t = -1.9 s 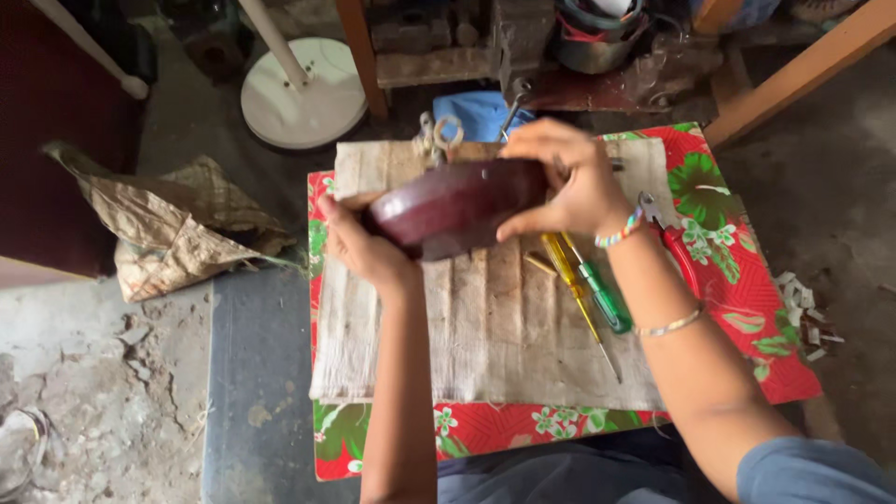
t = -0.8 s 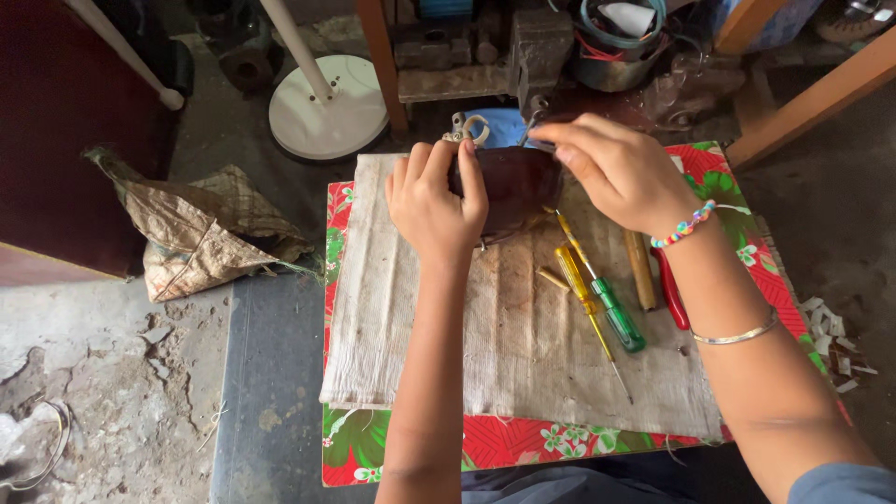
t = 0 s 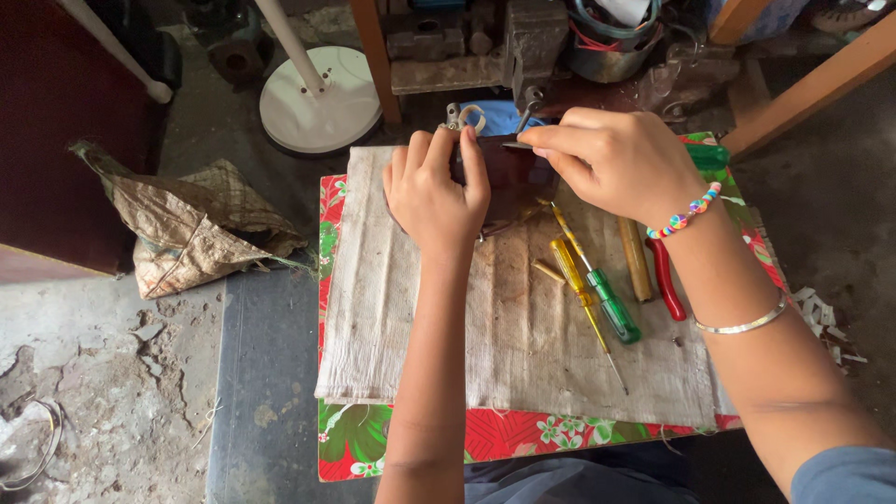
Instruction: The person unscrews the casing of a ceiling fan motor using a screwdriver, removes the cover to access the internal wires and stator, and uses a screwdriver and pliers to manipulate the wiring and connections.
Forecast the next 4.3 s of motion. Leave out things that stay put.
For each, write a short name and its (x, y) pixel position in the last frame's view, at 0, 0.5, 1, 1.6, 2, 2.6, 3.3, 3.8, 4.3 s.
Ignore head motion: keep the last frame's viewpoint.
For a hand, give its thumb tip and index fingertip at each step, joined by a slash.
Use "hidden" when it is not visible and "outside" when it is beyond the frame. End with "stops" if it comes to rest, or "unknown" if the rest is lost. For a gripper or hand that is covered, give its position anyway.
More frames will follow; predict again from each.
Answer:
large green-handled screwdriver: (680, 155) (689, 154) (671, 35) (621, 15) (624, 29) (602, 29) (645, 22) (633, 35) (625, 33)
right hand: (545, 152)/(527, 139) (548, 149)/(529, 137) (538, 123)/(546, 130) (540, 130)/(554, 130) (545, 142)/(557, 140) (538, 142)/(545, 139) (549, 146)/(562, 134) (549, 134)/(551, 132) (543, 139)/(542, 135)

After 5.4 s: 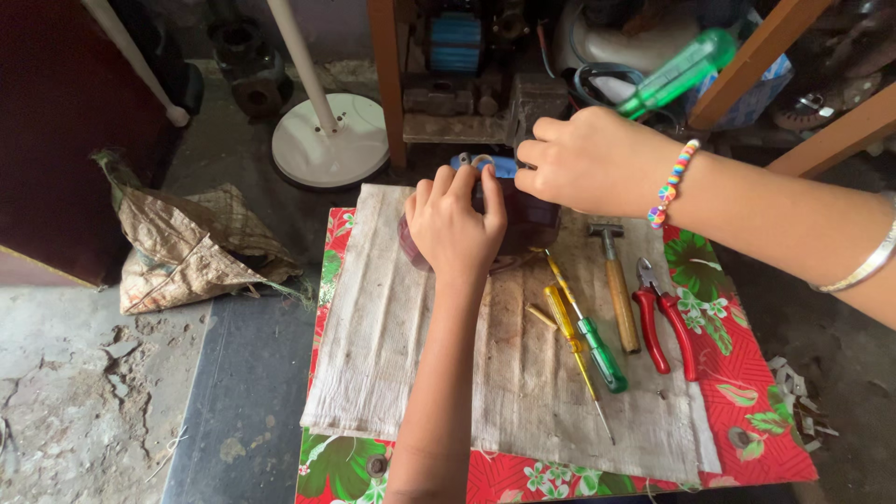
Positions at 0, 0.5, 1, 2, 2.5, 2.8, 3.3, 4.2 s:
maroon ceiling fan motor: (496, 220) (494, 221) (496, 221) (500, 233) (500, 235) (500, 233) (500, 239) (506, 268)
large green-handled screwdriver: (641, 101) (649, 111) (656, 127) (566, 193) stops
left hand: (488, 168)/(480, 179) (487, 169)/(478, 180) (488, 170)/(480, 183) (507, 191)/(495, 204) (507, 193)/(495, 206) (511, 194)/(498, 211) (526, 208)/(511, 223) (544, 284)/(534, 275)
right hand: (559, 182)/(550, 178) (546, 192)/(562, 182) (552, 188)/(549, 188) (540, 208)/(546, 202) (542, 212)/(543, 202) (543, 211)/(551, 210) (560, 228)/(564, 220) (580, 309)/(582, 306)

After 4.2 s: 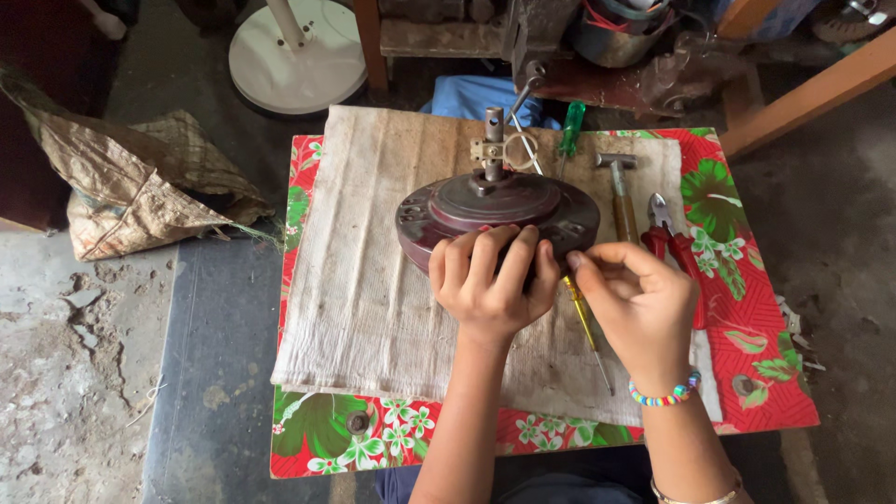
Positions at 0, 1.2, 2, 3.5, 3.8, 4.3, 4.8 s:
maroon ceiling fan motor: (497, 221) (500, 188) (497, 186) (497, 176) (501, 175) (508, 170) (511, 172)
left hand: (541, 239)/(529, 229) (535, 148)/(518, 164) (531, 144)/(515, 153) (533, 129)/(511, 150) (536, 134)/(512, 153) stops
right hand: (580, 263)/(583, 260) (563, 179)/(574, 170) (568, 179)/(567, 162) (565, 163)/(578, 167) (567, 173)/(573, 159) (568, 172)/(578, 172) (570, 177)/(580, 156)

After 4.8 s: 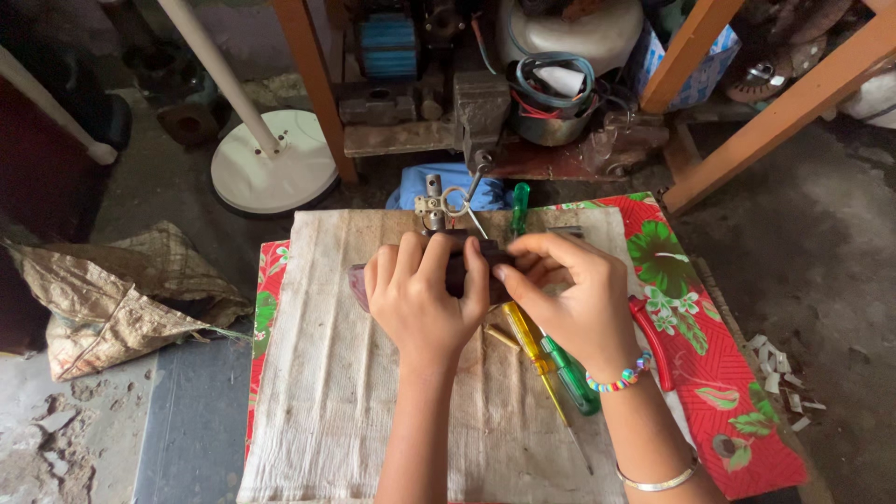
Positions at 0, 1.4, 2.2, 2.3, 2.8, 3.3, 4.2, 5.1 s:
maroon ceiling fan motor: (451, 274) (444, 276) (450, 293) (450, 296) (450, 297) (449, 299) (451, 299) (456, 297)
small dark screw: hidden hidden hidden hidden hidden hidden (504, 275) (555, 286)
left hand: (471, 238)/(456, 257) (471, 243)/(453, 261) (471, 255)/(455, 272) (470, 256)/(454, 273) (474, 257)/(458, 275) (473, 258)/(456, 269) (473, 260)/(458, 278) (462, 257)/(448, 265)
right hand: (508, 270)/(515, 250) (518, 277)/(512, 268) (504, 277)/(520, 284) (504, 277)/(517, 286) (511, 273)/(523, 274) (511, 284)/(519, 271) (513, 279)/(513, 266) (557, 290)/(562, 280)

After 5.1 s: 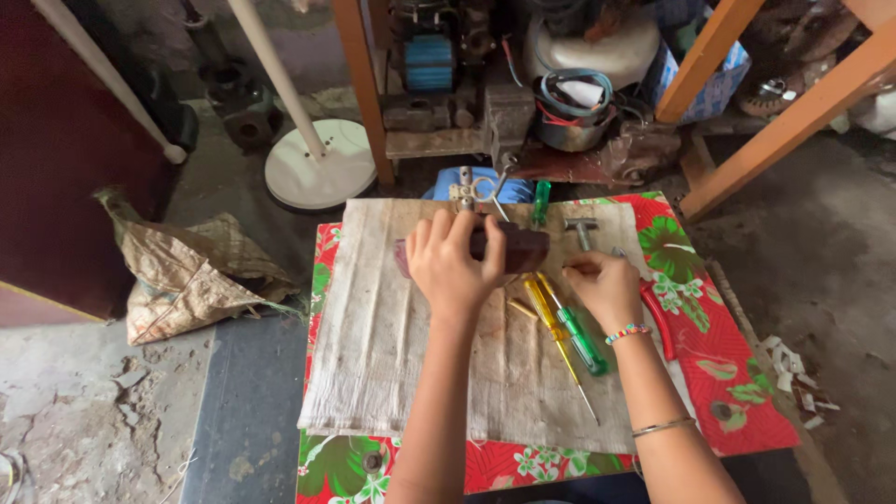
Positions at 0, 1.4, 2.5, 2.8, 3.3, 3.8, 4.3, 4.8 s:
maroon ceiling fan motor: (483, 249) (482, 244) (476, 244) (475, 240) (469, 237) (464, 239) (459, 239) (455, 244)
yellow-handled screwdriver: (552, 325) (552, 325) (552, 325) (552, 325) (549, 323) (559, 313) (553, 309) (521, 336)
small dark screw: (566, 267) (643, 345) hidden hidden hidden hidden hidden hidden
left hand: (489, 217)/(477, 223) (483, 211)/(471, 212) (479, 209)/(469, 214) (462, 205)/(454, 219) (462, 201)/(454, 214) (455, 203)/(447, 215) (446, 207)/(441, 217) (432, 219)/(427, 228)
right hand: (567, 270)/(572, 263) (651, 342)/(646, 332) (522, 266)/(518, 200) (534, 256)/(531, 214) (541, 328)/(557, 313) (547, 323)/(565, 315) (551, 299)/(568, 302) (549, 224)/(548, 233)

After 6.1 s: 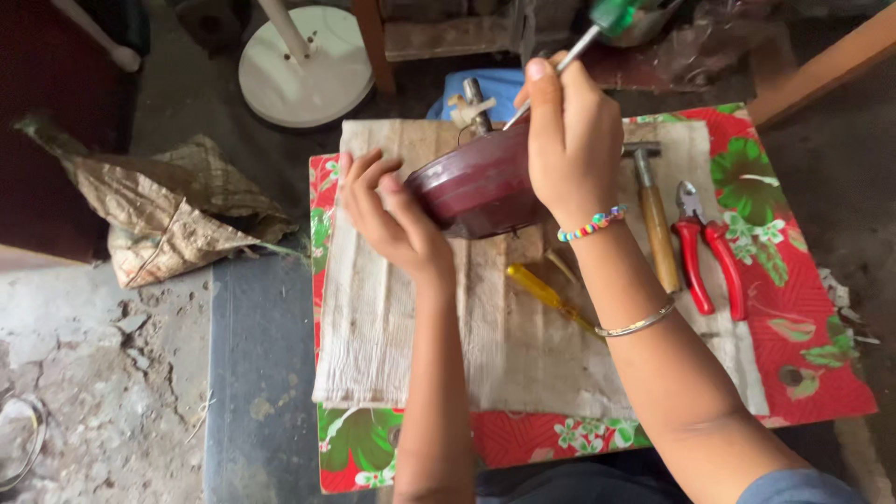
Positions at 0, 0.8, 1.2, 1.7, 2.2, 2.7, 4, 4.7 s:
maroon ceiling fan motor: (483, 182) (476, 189) (493, 188) (517, 182) (519, 184) (510, 187) (527, 190) (526, 193)
large green-handled screwdriver: (605, 21) (669, 150) (717, 69) (745, 119) (770, 83) (645, 101) (537, 75) (591, 76)
left hand: (382, 186)/(397, 172) (371, 162)/(390, 187) (361, 171)/(392, 186) (453, 149)/(458, 160) (441, 145)/(449, 162) (448, 132)/(456, 146) (466, 140)/(468, 153) (470, 134)/(474, 142)
right hand: (539, 57)/(527, 90) (589, 133)/(552, 141) (614, 70)/(568, 107) (705, 69)/(662, 75) (635, 86)/(617, 78) (537, 103)/(528, 106) (497, 139)/(482, 138) (518, 125)/(501, 118)

